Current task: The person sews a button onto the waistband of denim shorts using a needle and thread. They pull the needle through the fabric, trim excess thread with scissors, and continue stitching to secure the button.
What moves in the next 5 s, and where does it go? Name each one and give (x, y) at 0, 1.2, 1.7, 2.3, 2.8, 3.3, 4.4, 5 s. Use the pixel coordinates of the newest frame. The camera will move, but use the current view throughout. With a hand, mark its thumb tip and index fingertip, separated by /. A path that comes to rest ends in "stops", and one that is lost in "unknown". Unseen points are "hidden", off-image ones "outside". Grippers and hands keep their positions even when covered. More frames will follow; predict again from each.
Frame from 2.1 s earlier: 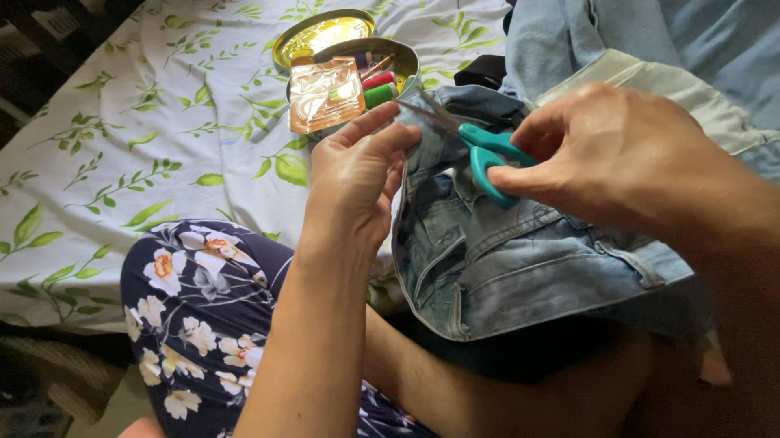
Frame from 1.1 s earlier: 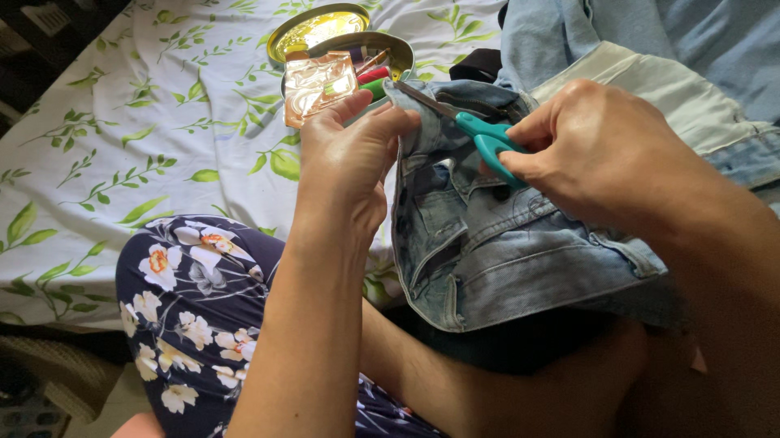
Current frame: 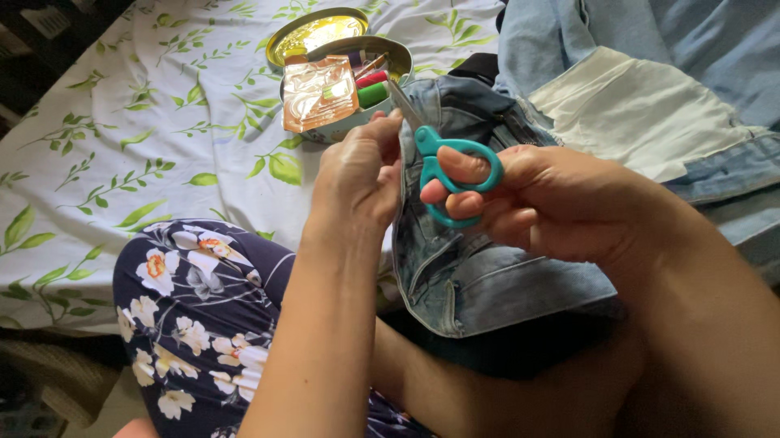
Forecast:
teal-handled scissors: (429, 144) (458, 130) (453, 134) (450, 140) (458, 136) (446, 143) (456, 143) (458, 144)
light blue denim shorts: (542, 255) (531, 252) (538, 252) (534, 260) (558, 140) (521, 136) (484, 231) (486, 223)
left hand: (393, 111)/(385, 110) (405, 99)/(402, 98) (396, 103)/(390, 103) (403, 102)/(402, 106) (407, 102)/(415, 98) (394, 115)/(411, 113) (389, 103)/(403, 103) (385, 101)/(400, 103)
right hand: (461, 149)/(439, 199) (469, 171)/(498, 182) (438, 177)/(468, 211) (437, 181)/(479, 211) (444, 176)/(479, 193) (445, 185)/(475, 199) (452, 188)/(494, 197) (472, 185)/(496, 194)

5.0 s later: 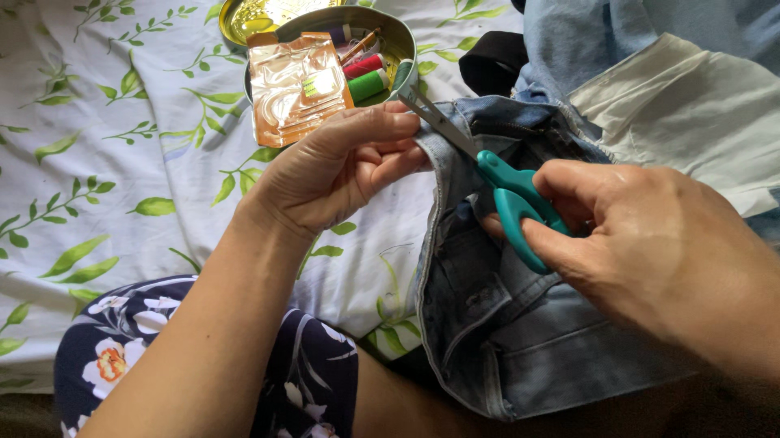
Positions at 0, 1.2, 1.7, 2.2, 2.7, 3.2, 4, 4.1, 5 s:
teal-handled scissors: (491, 167) (493, 168) (493, 172) (493, 163) (487, 162) (491, 164) (486, 170) (481, 173) (528, 125)
light blue denim shorts: (542, 286) (543, 287) (541, 282) (539, 293) (536, 283) (543, 280) (528, 300) (527, 301) (540, 272)
left hand: (393, 115)/(413, 115) (390, 113)/(413, 108) (389, 115)/(404, 112) (397, 111)/(424, 112) (402, 117)/(418, 115) (400, 120)/(405, 114) (394, 113)/(393, 103) (392, 114)/(392, 105) (403, 117)/(417, 128)
right hand: (514, 226)/(542, 232) (504, 234)/(548, 255) (507, 226)/(516, 254) (482, 237)/(522, 246) (494, 226)/(512, 239) (510, 224)/(524, 243) (486, 233)/(529, 260) (494, 234)/(535, 257) (522, 180)/(519, 218)

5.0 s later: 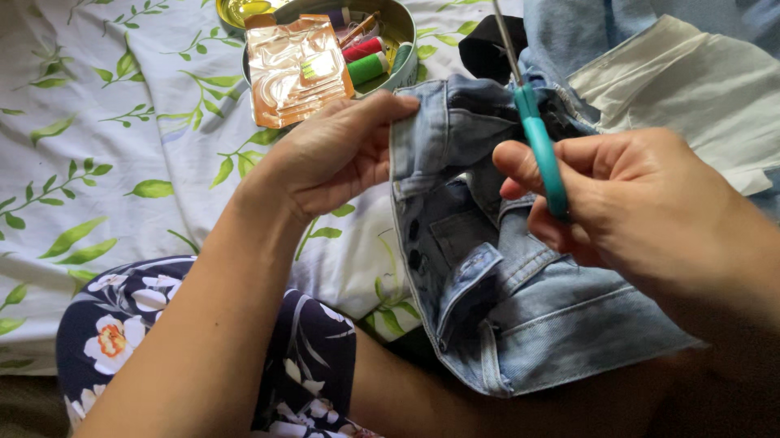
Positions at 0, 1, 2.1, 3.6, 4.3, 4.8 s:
teal-handled scissors: (528, 107) (569, 70) (627, 95) stops
light blue denim shorts: (536, 255) (557, 231) (569, 233) (547, 236) (544, 233) (545, 249)
small dark button: hidden (538, 214) (538, 214) (410, 108) (407, 117) (410, 126)
left hand: (402, 101)/(417, 112) (390, 101)/(403, 111) (443, 175)/(447, 125) (381, 106)/(390, 103) (390, 111)/(392, 106) (395, 119)/(400, 120)
right hand: (521, 163)/(517, 203) (585, 123)/(555, 121) (552, 191)/(554, 186) (425, 94)/(425, 82) (417, 123)/(417, 113) (440, 146)/(437, 132)

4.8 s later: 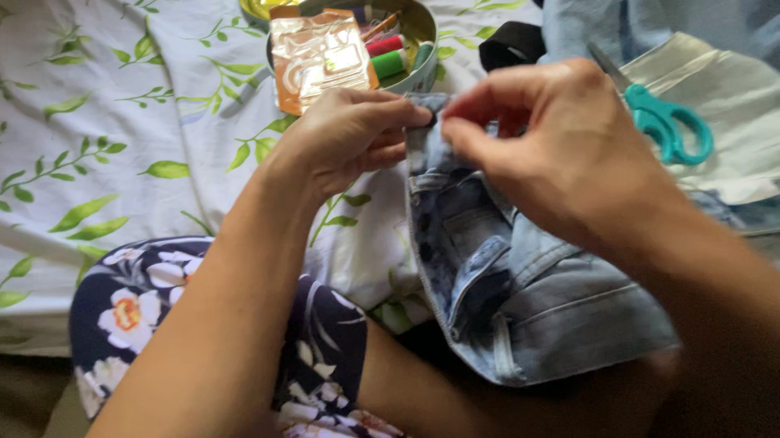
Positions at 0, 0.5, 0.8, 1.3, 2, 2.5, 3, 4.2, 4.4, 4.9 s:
light blue denim shorts: (555, 243) (569, 218) (569, 220) (552, 223) (569, 211) (557, 208) stops
sewing needle with thread: hidden hidden hidden hidden hidden (454, 103) (446, 108) (442, 118) hidden hidden
right hand: (466, 138)/(462, 124) (619, 207)/(599, 196) (573, 196)/(577, 196) (568, 241)/(581, 233) (521, 115)/(512, 116) (475, 106)/(470, 102) (466, 115)/(462, 109) (455, 118)/(455, 105) (448, 113)/(452, 101) (451, 112)/(449, 102)

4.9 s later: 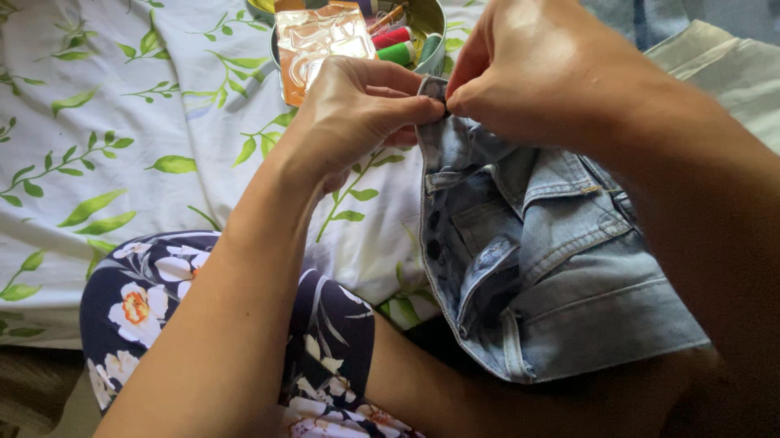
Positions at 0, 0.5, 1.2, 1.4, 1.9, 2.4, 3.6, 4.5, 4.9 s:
light blue denim shorts: (567, 204) (568, 209) (567, 218) (571, 219) (582, 213) (650, 152) (675, 160) (648, 182) (666, 169)
small dark button: (445, 109) (439, 100) (446, 95) (449, 91) (442, 65) (526, 39) hidden hidden hidden
sewing needle with thread: hidden hidden hidden hidden hidden outside hidden (537, 64) outside
left hand: (437, 104)/(433, 97) (432, 97)/(431, 86) (432, 89)/(440, 90) (434, 86)/(437, 89) (440, 78)/(444, 70) (506, 31)/(503, 27) (544, 81)/(557, 44) (537, 147)/(561, 104) (516, 168)/(531, 137)
right hand: (462, 101)/(460, 91) (449, 96)/(457, 88) (460, 72)/(465, 68) (465, 58)/(469, 51) (457, 54)/(468, 49) outside (606, 8)/(568, 38) (533, 91)/(512, 116) outside

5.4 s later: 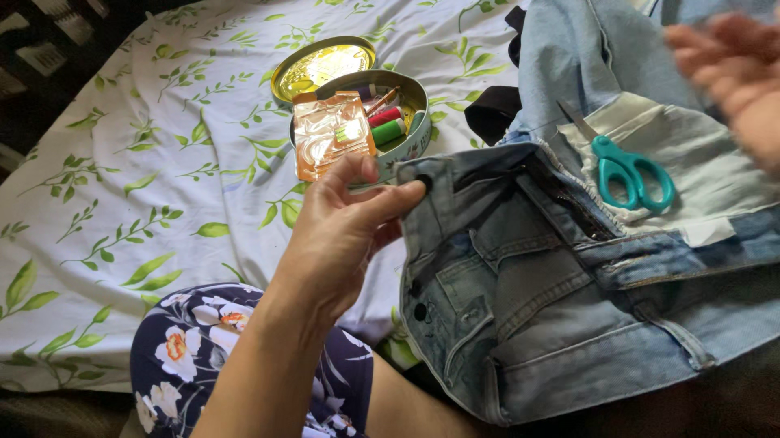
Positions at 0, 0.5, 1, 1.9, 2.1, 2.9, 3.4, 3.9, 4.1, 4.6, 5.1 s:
light blue denim shorts: (567, 243) (566, 243) (551, 241) (535, 242) (534, 244) (542, 246) (547, 245) (550, 229) (524, 223) (492, 215) (501, 202)
small dark button: (423, 184) (418, 182) (417, 180) hidden hidden (434, 188) (432, 187) (399, 127) (410, 124) (434, 116) (462, 135)
sewing needle with thread: hidden hidden hidden (445, 174) (443, 176) (441, 182) (440, 185) hidden hidden hidden (483, 167)
left hand: (409, 191)/(385, 175) (408, 188)/(411, 172) (417, 185)/(418, 176) (418, 216)/(427, 196) (416, 216)/(428, 191) (425, 195)/(427, 179) (436, 198)/(431, 178) (392, 132)/(400, 119) (409, 103)/(416, 89) (426, 121)/(433, 114) (460, 141)/(463, 139)
right hand: outside/(724, 24) (625, 2)/(606, 32) (480, 71)/(476, 79) (469, 157)/(451, 160) (460, 162)/(449, 164) (464, 180)/(437, 184) (449, 187)/(429, 200) (442, 141)/(407, 158) (441, 119)/(404, 144) (459, 137)/(442, 158) (482, 169)/(472, 187)

